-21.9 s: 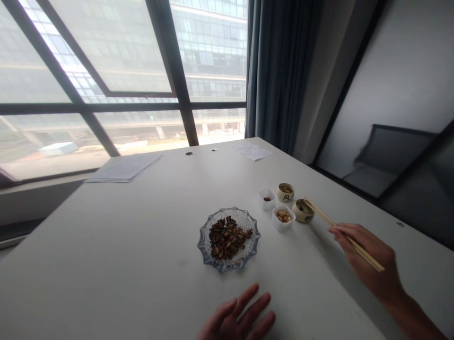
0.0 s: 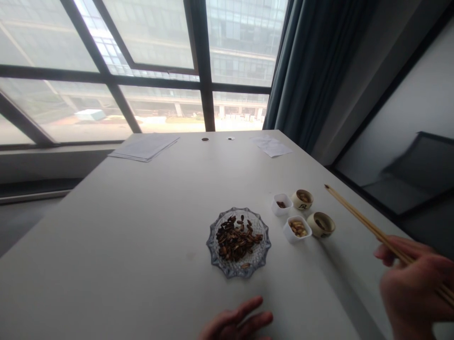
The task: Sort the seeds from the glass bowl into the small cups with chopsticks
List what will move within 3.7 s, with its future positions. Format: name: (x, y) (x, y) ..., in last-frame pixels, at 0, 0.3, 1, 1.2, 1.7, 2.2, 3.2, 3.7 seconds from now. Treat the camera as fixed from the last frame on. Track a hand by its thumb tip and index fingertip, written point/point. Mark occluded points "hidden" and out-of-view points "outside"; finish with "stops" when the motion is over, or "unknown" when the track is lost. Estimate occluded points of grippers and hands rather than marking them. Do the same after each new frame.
pair of wooden chopsticks: (387, 242) (388, 270) (289, 253) (274, 246) (306, 243) (327, 236) (284, 253) (328, 232)
right hand: (429, 252)/(385, 253) (401, 261)/(377, 260) (285, 248)/(277, 253) (271, 243)/(265, 249) (309, 237)/(298, 234) (326, 230)/(316, 230) (285, 253)/(278, 256) (328, 222)/(320, 224)

